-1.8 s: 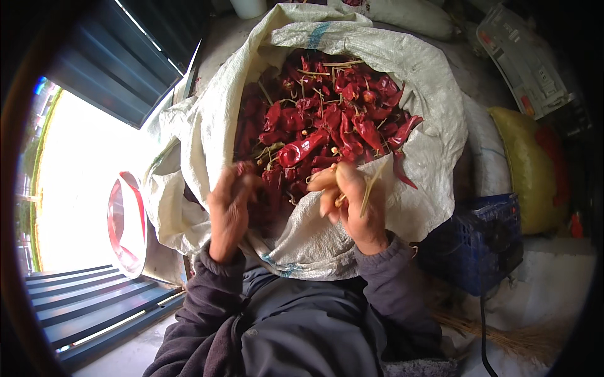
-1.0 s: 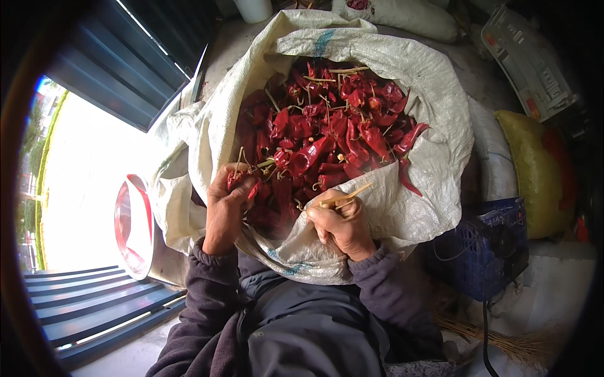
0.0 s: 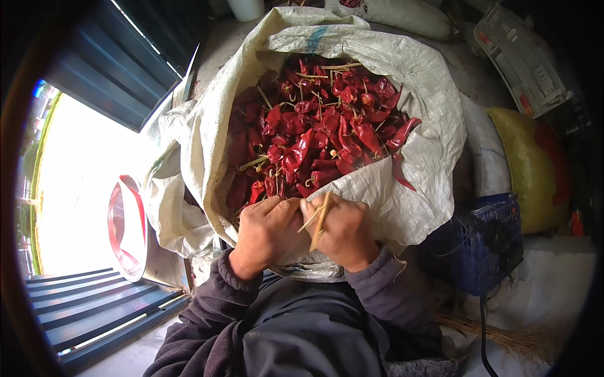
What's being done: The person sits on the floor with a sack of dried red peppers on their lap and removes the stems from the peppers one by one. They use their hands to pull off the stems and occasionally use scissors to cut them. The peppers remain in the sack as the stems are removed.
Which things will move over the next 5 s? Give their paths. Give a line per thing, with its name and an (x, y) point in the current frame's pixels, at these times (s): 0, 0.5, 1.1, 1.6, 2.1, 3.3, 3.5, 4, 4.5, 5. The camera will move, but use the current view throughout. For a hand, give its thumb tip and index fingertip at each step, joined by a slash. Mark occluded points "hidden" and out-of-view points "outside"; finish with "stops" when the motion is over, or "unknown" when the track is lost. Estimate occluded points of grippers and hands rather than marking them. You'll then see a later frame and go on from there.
bunch of dry pepper stems: (320, 219) (348, 183) (344, 182) (355, 185) (365, 186) (346, 208) (345, 215) (359, 232) (357, 201) (382, 161)
small dried red pepper piece: hidden hidden hidden hidden hidden (290, 213) (300, 227) (319, 280) stops
long pale green stalk: hidden hidden (274, 96) (332, 171) (343, 169) (266, 168) stops
dried red pepper with thin stem: (275, 187) (259, 148) hidden hidden hidden hidden hidden hidden hidden hidden
left hand: (294, 218)/(299, 200) (242, 140)/(255, 122) (274, 123)/(272, 118) (298, 180)/(307, 161) (303, 209)/(311, 189) (301, 216)/(308, 197) (302, 222)/(311, 204) (330, 246)/(332, 217) (320, 214)/(319, 203) (273, 162)/(277, 156)
right hand: (305, 203)/(316, 210) (326, 182)/(312, 184) (320, 182)/(311, 190) (329, 178)/(320, 197) (339, 174)/(330, 192) (310, 207)/(322, 208) (314, 213)/(333, 218) (333, 224)/(338, 234) (325, 193)/(328, 211) (370, 145)/(349, 171)

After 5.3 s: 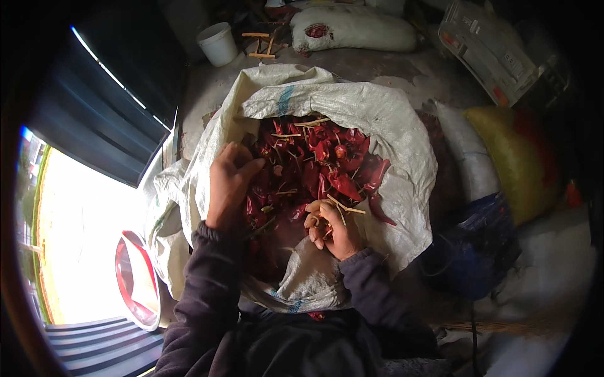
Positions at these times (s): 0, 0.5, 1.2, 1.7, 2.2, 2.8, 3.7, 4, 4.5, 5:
bunch of dry pepper stems: (341, 208) (327, 210) (323, 242) (325, 262) (295, 257) (311, 247) (335, 244) (400, 260) hidden hidden
handful of dried red peppers: (267, 206) (268, 161) (292, 236) (299, 266) (282, 260) (286, 258) (167, 249) hidden hidden hidden
left hand: (257, 165)/(256, 156) (269, 164)/(267, 153) (293, 244)/(300, 225) (300, 264)/(303, 242) (279, 244)/(282, 235) (283, 256)/(281, 248) (162, 238)/(159, 231) (209, 220)/(203, 207) (271, 217)/(278, 205) (268, 226)/(275, 214)
right hand: (325, 202)/(308, 211) (305, 209)/(300, 218) (302, 240)/(306, 236) (310, 250)/(313, 247) (294, 242)/(296, 238) (293, 247)/(292, 239) (309, 229)/(311, 219) (383, 206)/(401, 190) (330, 214)/(341, 203) (289, 244)/(293, 237)

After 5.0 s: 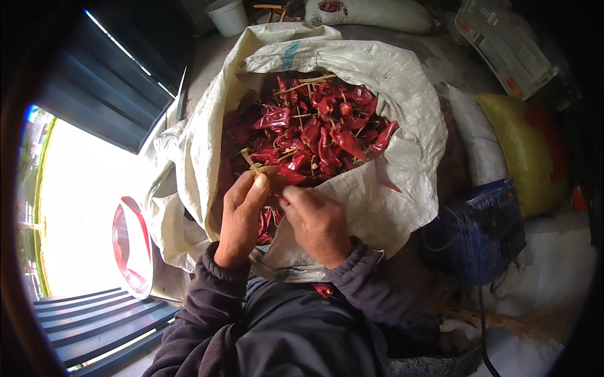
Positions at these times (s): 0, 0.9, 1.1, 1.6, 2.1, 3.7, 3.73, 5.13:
dried red pepper with thick stem: (271, 182) (280, 211) (287, 199) (304, 182) (321, 165) hidden hidden hidden
left hand: (263, 178)/(272, 168) (284, 226)/(284, 218) (297, 210)/(290, 209) (302, 194)/(302, 199) (318, 179)/(319, 166) (283, 162)/(285, 151) (289, 177)/(291, 165) (291, 230)/(301, 204)
right hand: (284, 199)/(289, 192) (284, 211)/(306, 220) (292, 189)/(304, 205) (316, 185)/(337, 205) (337, 155)/(338, 187) (306, 177)/(316, 187) (307, 176)/(318, 187) (294, 216)/(308, 221)

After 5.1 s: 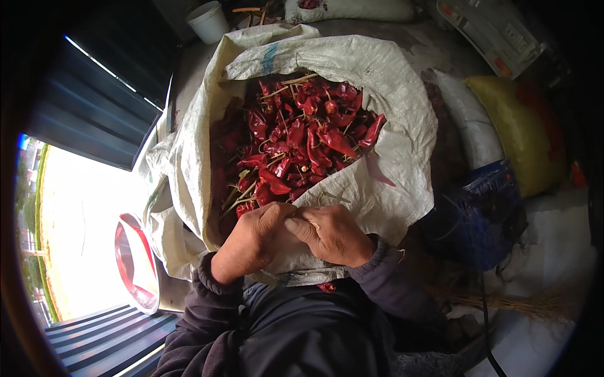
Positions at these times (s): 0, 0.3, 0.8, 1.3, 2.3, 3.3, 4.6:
left hand: (286, 235)/(293, 209) (284, 226)/(288, 204) (286, 200)/(283, 189) (257, 123)/(247, 118) (282, 203)/(292, 183) (266, 118)/(262, 118) (286, 216)/(287, 201)
right hand: (287, 221)/(302, 224) (286, 217)/(309, 219) (295, 175)/(306, 208) (322, 163)/(298, 171) (294, 196)/(307, 198) (342, 164)/(316, 176) (289, 202)/(305, 207)

